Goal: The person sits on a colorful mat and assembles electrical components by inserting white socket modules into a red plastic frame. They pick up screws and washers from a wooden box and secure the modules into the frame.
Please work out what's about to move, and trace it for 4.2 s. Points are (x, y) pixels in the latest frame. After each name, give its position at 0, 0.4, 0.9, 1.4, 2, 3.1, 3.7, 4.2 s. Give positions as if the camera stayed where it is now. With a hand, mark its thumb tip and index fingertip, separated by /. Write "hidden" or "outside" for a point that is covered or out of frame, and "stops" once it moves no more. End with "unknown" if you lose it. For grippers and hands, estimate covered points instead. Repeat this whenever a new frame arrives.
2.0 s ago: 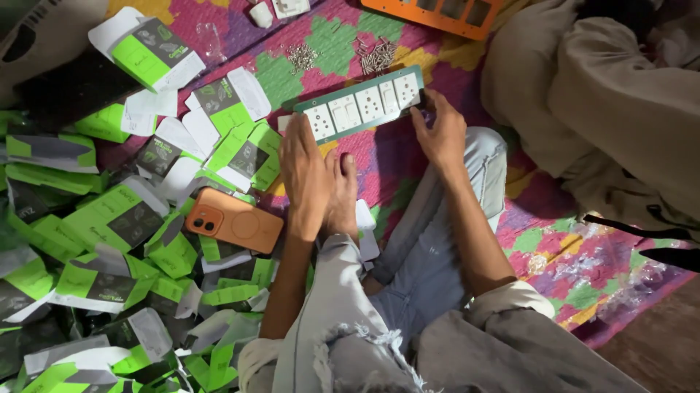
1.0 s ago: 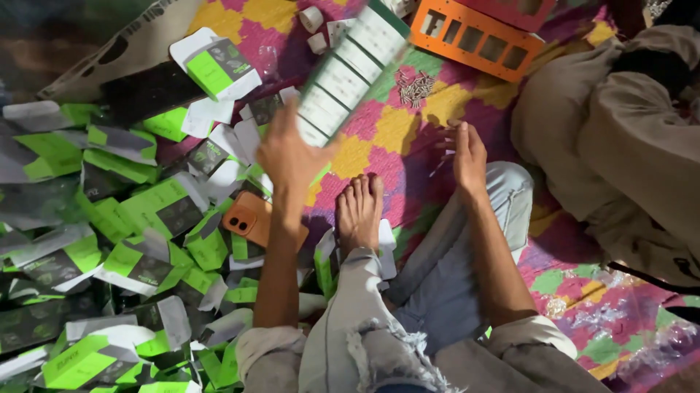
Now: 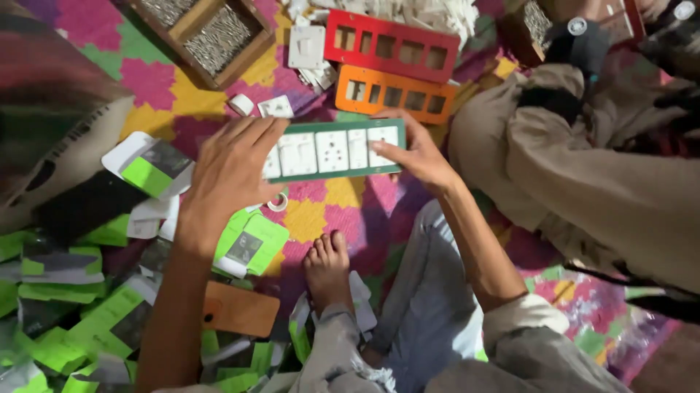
green switchboard with white sockets: (328, 151) (326, 74) outside outside outside hidden hidden hidden
red plastic frame: (390, 47) (390, 47) (390, 47) (393, 43) (384, 96) (342, 212) (351, 201) (338, 211)
orange-sided wooden switch box: hidden hidden hidden hidden (372, 70) (347, 185) (353, 179) (334, 193)
left hand: (278, 178)/(282, 124) (290, 122)/(254, 82) (318, 161)/(298, 137) (319, 173)/(306, 160) (309, 191)/(280, 161) (336, 219)/(336, 179) (338, 197)/(343, 173) (302, 222)/(284, 206)
right hand: (372, 136)/(374, 113) outside (376, 10)/outside (391, 55)/(388, 30) (415, 86)/(419, 62) (365, 243)/(358, 235) (379, 210)/(375, 205) (378, 214)/(378, 210)

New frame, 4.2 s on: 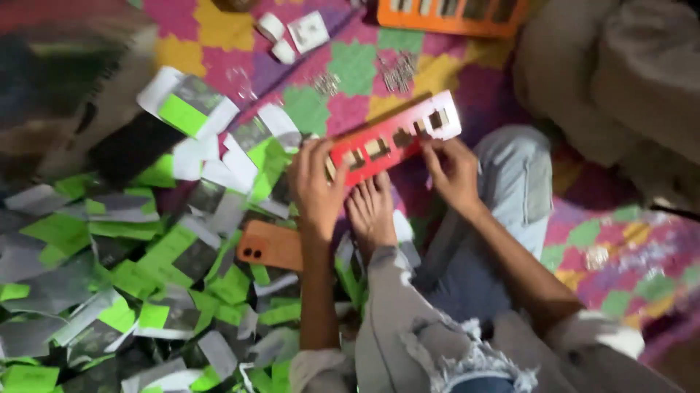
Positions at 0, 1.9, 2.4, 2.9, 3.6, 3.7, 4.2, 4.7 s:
orange-sided wooden switch box: (383, 124) (365, 138) (333, 129) (357, 163) (360, 155) stops
left hand: (347, 158)/(329, 140) (342, 154)/(337, 144) (335, 152)/(355, 152) (326, 147)/(344, 143) (328, 149)/(347, 145) (333, 148)/(351, 144) (353, 155)/(353, 147) (350, 157)/(352, 150)
right hand: (429, 149)/(429, 145) (474, 42)/(473, 8) unknown

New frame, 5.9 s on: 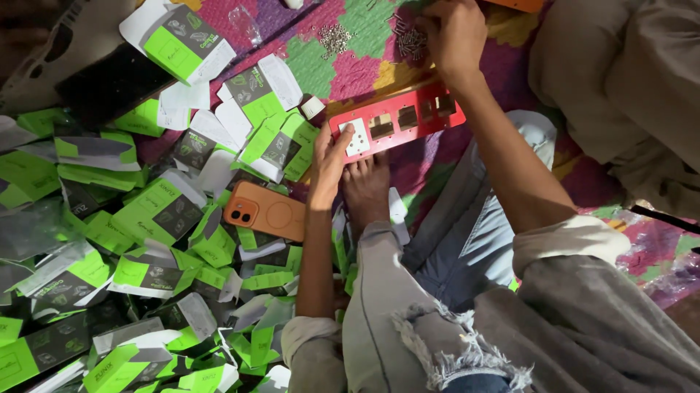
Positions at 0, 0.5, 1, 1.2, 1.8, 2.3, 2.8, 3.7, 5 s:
red plastic frame: (397, 121) (398, 120) (402, 115) (402, 115) (402, 115) (402, 117) (400, 114) (416, 116) (222, 99)
white socket module: (354, 136) (358, 137) (359, 136) (359, 137) (359, 137) (358, 138) (349, 132) (354, 129) (296, 147)
left hand: (351, 127)/(351, 117) (355, 139)/(351, 116) (356, 139)/(352, 117) (356, 139)/(351, 117) (357, 142)/(353, 121) (363, 142)/(355, 122) (353, 140)/(327, 101) (383, 160)/(345, 111) (247, 157)/(288, 113)

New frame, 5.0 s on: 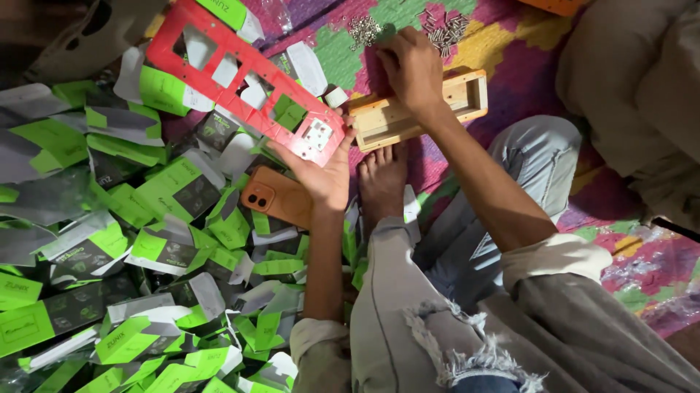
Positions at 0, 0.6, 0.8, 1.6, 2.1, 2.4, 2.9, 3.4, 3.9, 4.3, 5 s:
red plastic frame: (247, 84) (261, 73) (261, 74) (269, 74) (273, 75) (271, 75) (273, 74) (276, 73) stops
white socket module: (316, 136) (331, 133) (334, 135) (340, 137) (343, 138) (345, 139) (349, 142) (352, 147) stops
left hand: (267, 143)/(310, 102) (281, 141)/(309, 102) (284, 142)/(309, 103) (288, 143)/(312, 105) (291, 142)/(314, 106) (293, 144)/(320, 106) (296, 146)/(327, 107) (296, 148)/(333, 108) (298, 150)/(336, 106) (298, 151)/(342, 108) (294, 148)/(332, 106)
right hand: (381, 54)/(381, 44) (376, 123)/(374, 118) (367, 131)/(366, 119) (360, 132)/(360, 119) (375, 127)/(378, 119) (375, 138)/(373, 131) (374, 137)/(371, 128) (374, 139)/(372, 127) (372, 140)/(378, 125) (369, 142)/(379, 125) (379, 159)/(382, 130)

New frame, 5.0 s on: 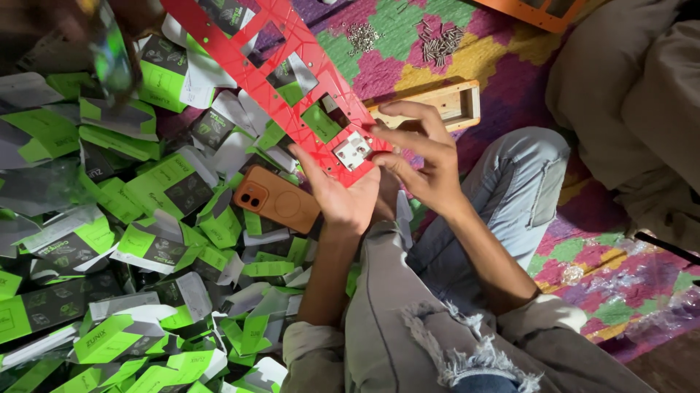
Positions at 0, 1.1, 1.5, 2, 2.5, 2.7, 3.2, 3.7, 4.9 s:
red plastic frame: (279, 71) (278, 70) (274, 78) (293, 84) (283, 84) (273, 82) (272, 83) (272, 81) (299, 73)
white socket module: (352, 152) (354, 152) (358, 158) (366, 165) (364, 165) (362, 164) (359, 163) (359, 159) (358, 145)
left hand: (289, 148)/(329, 108) (289, 150)/(327, 108) (301, 170)/(333, 122) (325, 193)/(346, 163) (316, 191)/(339, 146) (303, 181)/(343, 133) (294, 170)/(322, 119) (297, 171)/(326, 122) (358, 137)/(330, 114)
right hand: (374, 161)/(378, 132) (374, 164)/(380, 141) (378, 159)/(381, 136) (380, 152)/(381, 141) (375, 158)/(390, 140) (374, 173)/(378, 145) (375, 178)/(381, 152) (372, 172)/(392, 141) (411, 103)/(399, 92)

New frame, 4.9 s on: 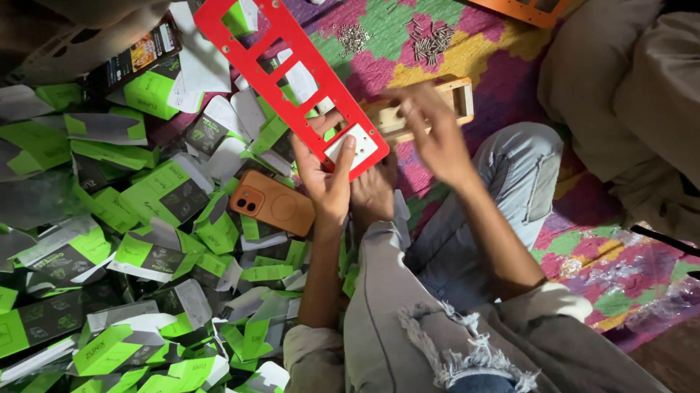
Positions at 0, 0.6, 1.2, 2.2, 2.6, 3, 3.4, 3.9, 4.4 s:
red plastic frame: (291, 79) (288, 76) (287, 74) (318, 74) (321, 76) (329, 75) (346, 97) (355, 167) (302, 169)
orange-sided wooden switch box: (413, 114) (413, 114) (413, 114) (413, 114) (413, 114) (413, 114) (413, 114) (413, 114) (397, 118)
white socket module: (351, 148) (351, 151) (352, 151) (357, 142) (363, 147) (385, 145) (402, 146) (425, 169) (354, 145)
left hand: (352, 140)/(323, 118) (356, 142)/(319, 119) (359, 144)/(323, 122) (368, 138)/(333, 124) (372, 143)/(328, 110) (412, 168)/(344, 111) (396, 171)/(398, 136) (419, 194)/(440, 150) (362, 171)/(349, 125)
right hand: (403, 106)/(391, 95) (428, 54)/(429, 47) (422, 92)/(420, 88) (382, 142)/(379, 137) (383, 143)/(394, 127) (406, 136)/(426, 123) (424, 129)/(440, 116) (429, 142)/(434, 127) (412, 144)/(406, 91)

